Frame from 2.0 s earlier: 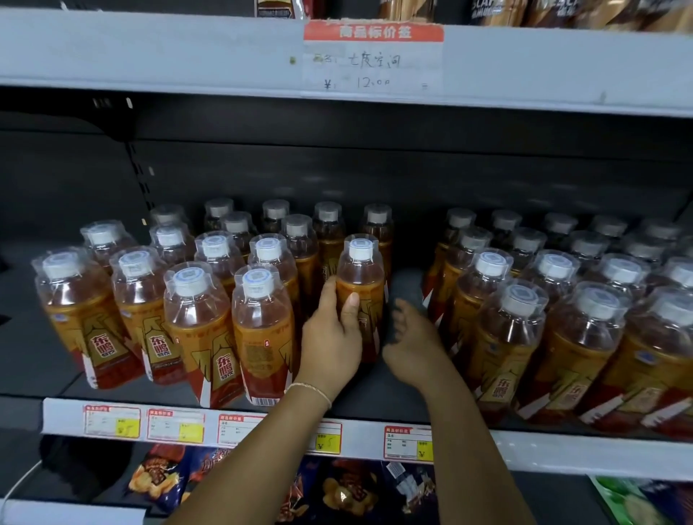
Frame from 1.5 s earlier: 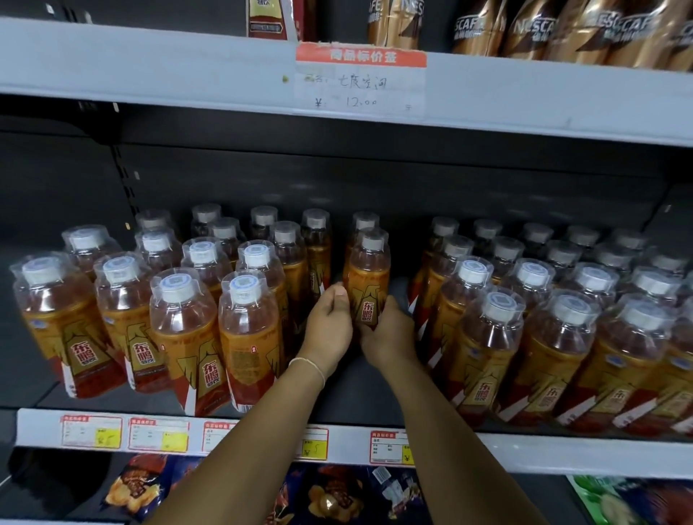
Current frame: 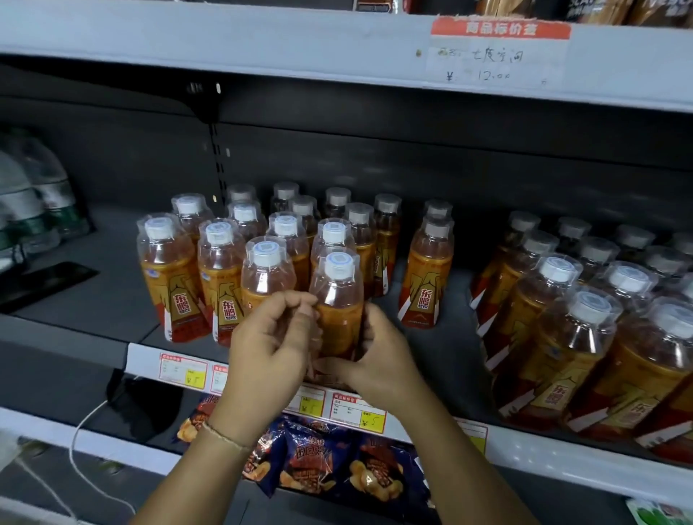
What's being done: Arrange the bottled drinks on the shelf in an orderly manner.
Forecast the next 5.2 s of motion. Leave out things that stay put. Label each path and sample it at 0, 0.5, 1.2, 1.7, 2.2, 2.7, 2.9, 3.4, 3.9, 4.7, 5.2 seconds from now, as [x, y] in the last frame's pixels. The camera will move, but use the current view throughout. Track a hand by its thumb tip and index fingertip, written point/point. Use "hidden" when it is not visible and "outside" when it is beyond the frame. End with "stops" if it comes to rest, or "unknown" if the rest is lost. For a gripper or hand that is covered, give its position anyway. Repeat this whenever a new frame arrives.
amber energy drink bottle: [427, 275] [427, 275] [427, 275] [427, 275] [427, 275] [427, 275] [427, 275] [427, 275] [427, 275] [431, 247] [437, 248]
amber energy drink bottle: [336, 316] [397, 318] [433, 296] [440, 281] [440, 281] [440, 281] [440, 281] [440, 281] [440, 281] [435, 271] [440, 272]
amber energy drink bottle: [328, 254] [328, 254] [328, 254] [328, 254] [327, 272] [393, 314] [433, 330] [457, 329] [451, 330] [447, 333] [455, 333]
left hand: [305, 307]/[318, 300] [373, 349]/[379, 310] [418, 332]/[410, 293] [363, 320]/[369, 292] [322, 319]/[310, 280] [368, 308]/[370, 304] [392, 327]/[400, 318] [415, 326]/[418, 324] [401, 264]/[402, 263] [401, 258]/[436, 273] [407, 257]/[440, 271]
right hand: [311, 366]/[338, 305] [400, 360]/[418, 301] [424, 330]/[439, 303] [397, 339]/[405, 337] [318, 314]/[350, 291] [361, 368]/[393, 338] [384, 384]/[429, 338] [410, 374]/[442, 333] [412, 377]/[443, 342] [400, 382]/[442, 359] [406, 383]/[443, 367]

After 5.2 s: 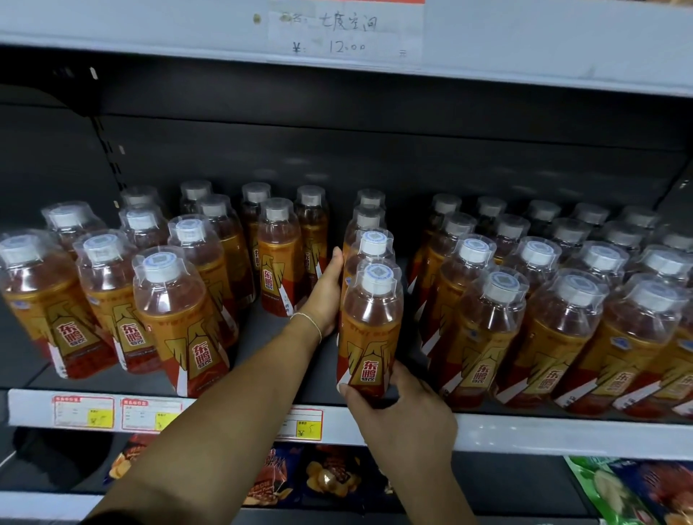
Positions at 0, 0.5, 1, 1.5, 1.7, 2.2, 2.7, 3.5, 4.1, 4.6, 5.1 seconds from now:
amber energy drink bottle: [368, 214] [380, 215] [389, 215] [391, 217] [391, 215] [386, 223] stops
amber energy drink bottle: [360, 240] [377, 240] [385, 239] [389, 241] [388, 241] [389, 250] stops
amber energy drink bottle: [362, 266] [384, 268] [393, 269] [395, 269] [394, 269] [392, 269] [395, 271] [393, 284] stops
amber energy drink bottle: [369, 333] [390, 333] [399, 335] [403, 336] [402, 336] [403, 334] [406, 336] [412, 337] [414, 335] [418, 339] [418, 339]
left hand: [338, 250]/[372, 261] [355, 252]/[391, 264] [362, 253]/[401, 265] [369, 256]/[402, 269] [365, 256]/[400, 270] [365, 276]/[405, 289] [366, 275]/[405, 286] [372, 295]/[390, 290] [374, 302]/[381, 288] [262, 268]/[255, 246] [288, 265]/[265, 245]
right hand: [340, 384]/[380, 359] [361, 386]/[404, 360] [370, 394]/[411, 370] [375, 400]/[417, 377] [373, 403]/[419, 378] [373, 403]/[419, 377] [375, 402]/[418, 377] [386, 404]/[427, 383] [397, 406]/[429, 376] [307, 324]/[315, 289] [277, 308]/[284, 281]

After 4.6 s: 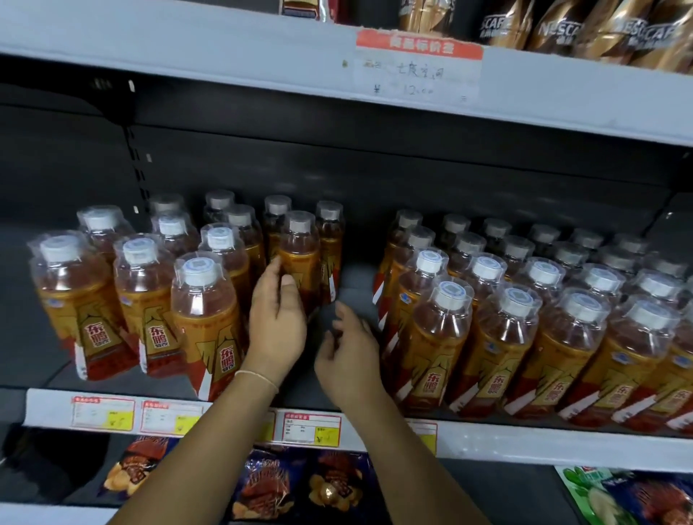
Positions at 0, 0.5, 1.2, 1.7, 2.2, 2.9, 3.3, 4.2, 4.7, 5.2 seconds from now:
amber energy drink bottle: [329, 251] [329, 251] [325, 244] [333, 245] [326, 227] stops
amber energy drink bottle: [299, 260] [294, 267] [288, 270] [289, 267] [309, 278] [333, 269] [311, 259] stops
amber energy drink bottle: [210, 330] [210, 330] [210, 330] [210, 330] [210, 330] [210, 330] [210, 330] [289, 322] [324, 302] [301, 291]
left hand: [287, 277]/[278, 255] [309, 275]/[285, 255] [301, 289]/[262, 260] [305, 290]/[269, 259] [282, 285]/[303, 272] [308, 297]/[317, 286] [276, 317]/[289, 297] [241, 311]/[282, 316] [288, 296]/[320, 299] [204, 318]/[218, 299]
right hand: [325, 333]/[333, 299] [293, 317]/[299, 290] [316, 284]/[333, 272] [326, 288]/[345, 270] [312, 335]/[323, 296] [324, 310]/[350, 286] [322, 318]/[330, 318] [268, 366]/[315, 321] [313, 338]/[355, 307] [254, 335]/[273, 303]

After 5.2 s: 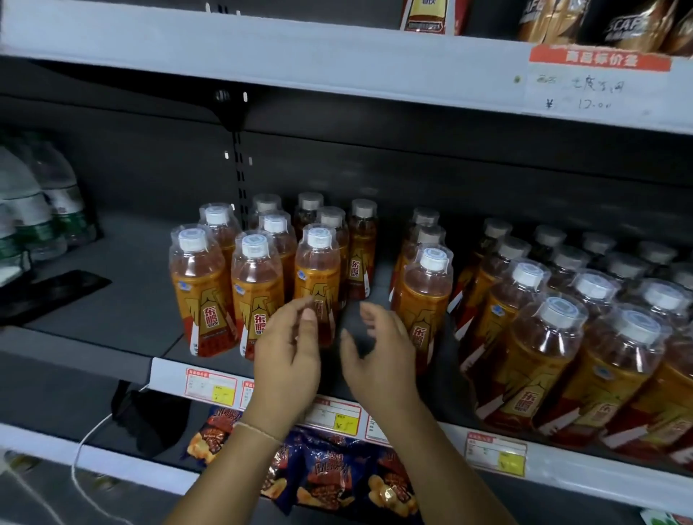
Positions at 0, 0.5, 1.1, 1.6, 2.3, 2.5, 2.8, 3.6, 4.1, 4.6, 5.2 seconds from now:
amber energy drink bottle: [419, 232] [419, 232] [419, 232] [419, 232] [419, 232] [419, 232] [426, 231] [427, 232] [435, 233] [449, 234] [443, 234]
amber energy drink bottle: [414, 260] [414, 260] [414, 260] [414, 260] [414, 260] [424, 254] [423, 254] [422, 253] [430, 254] [442, 258] [436, 257]
amber energy drink bottle: [420, 308] [420, 308] [420, 308] [420, 308] [420, 308] [428, 280] [426, 278] [426, 277] [435, 279] [451, 283] [444, 283]
amber energy drink bottle: [317, 281] [333, 299] [413, 339] [425, 341] [423, 343] [423, 343] [425, 343] [422, 342] [431, 342] [445, 347] [451, 349]
left hand: [308, 311]/[316, 295] [310, 312]/[303, 285] [393, 338]/[407, 335] [410, 342]/[418, 333] [387, 277]/[386, 274] [391, 267]/[405, 276] [394, 263]/[413, 275] [395, 264]/[423, 278] [403, 268]/[432, 278] [412, 268]/[452, 278] [409, 269]/[431, 287]
right hand: [343, 332]/[361, 303] [311, 334]/[340, 310] [390, 387]/[421, 341] [411, 386]/[435, 338] [415, 394]/[426, 382] [410, 396]/[427, 385] [398, 396]/[427, 378] [390, 402]/[426, 403] [403, 395]/[435, 396] [415, 402]/[449, 404] [423, 400]/[453, 405]

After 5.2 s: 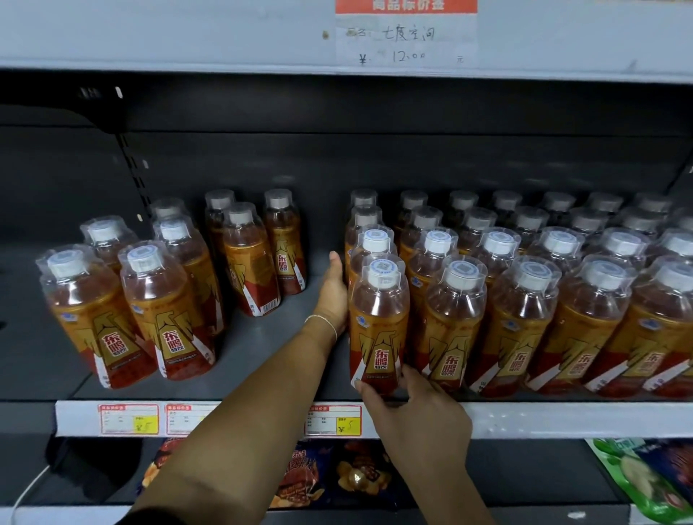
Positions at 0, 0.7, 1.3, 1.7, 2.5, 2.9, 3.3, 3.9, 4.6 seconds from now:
amber energy drink bottle: [363, 264] [360, 263] [358, 278] stops
amber energy drink bottle: [285, 242] [285, 242] [285, 242] [285, 242] [285, 242] [283, 238] [285, 235] [239, 211] [239, 211]
amber energy drink bottle: [251, 261] [251, 261] [251, 261] [251, 261] [239, 263] [242, 269] [237, 269] [235, 263] [278, 262]
left hand: [336, 254]/[364, 268] [345, 281]/[378, 286] [345, 283]/[363, 284] [248, 288]/[246, 266] [262, 298]/[208, 266] [251, 317]/[225, 285] [248, 329]/[223, 285] [248, 342]/[223, 291] [276, 309]/[287, 279]
right hand: [357, 385]/[390, 382] [358, 382]/[386, 385] [368, 380]/[391, 386] [278, 370]/[284, 341] [280, 293]/[272, 297] [279, 279]/[300, 265] [285, 275]/[312, 262] [237, 303]/[255, 261] [278, 297]/[306, 258]

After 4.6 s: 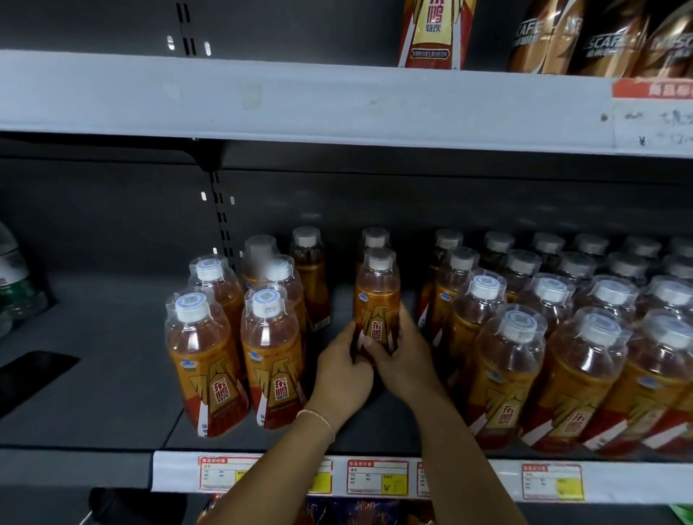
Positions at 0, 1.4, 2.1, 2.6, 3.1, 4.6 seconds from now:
amber energy drink bottle: [377, 303] [366, 292] stops
amber energy drink bottle: [274, 359] [281, 351] [384, 338] [378, 333] [372, 326] [372, 326]
amber energy drink bottle: [289, 298] [289, 298] [289, 298] [289, 298] [289, 298] [388, 376]
left hand: [368, 351]/[383, 321] [271, 392]/[254, 347] [352, 356]/[368, 374] [352, 356]/[367, 348] [270, 380]/[269, 343] [373, 430]/[361, 377]
right hand: [364, 337]/[388, 296] [283, 398]/[293, 346] [366, 388]/[399, 337] [368, 382]/[398, 337] [288, 371]/[304, 331] [380, 438]/[404, 368]

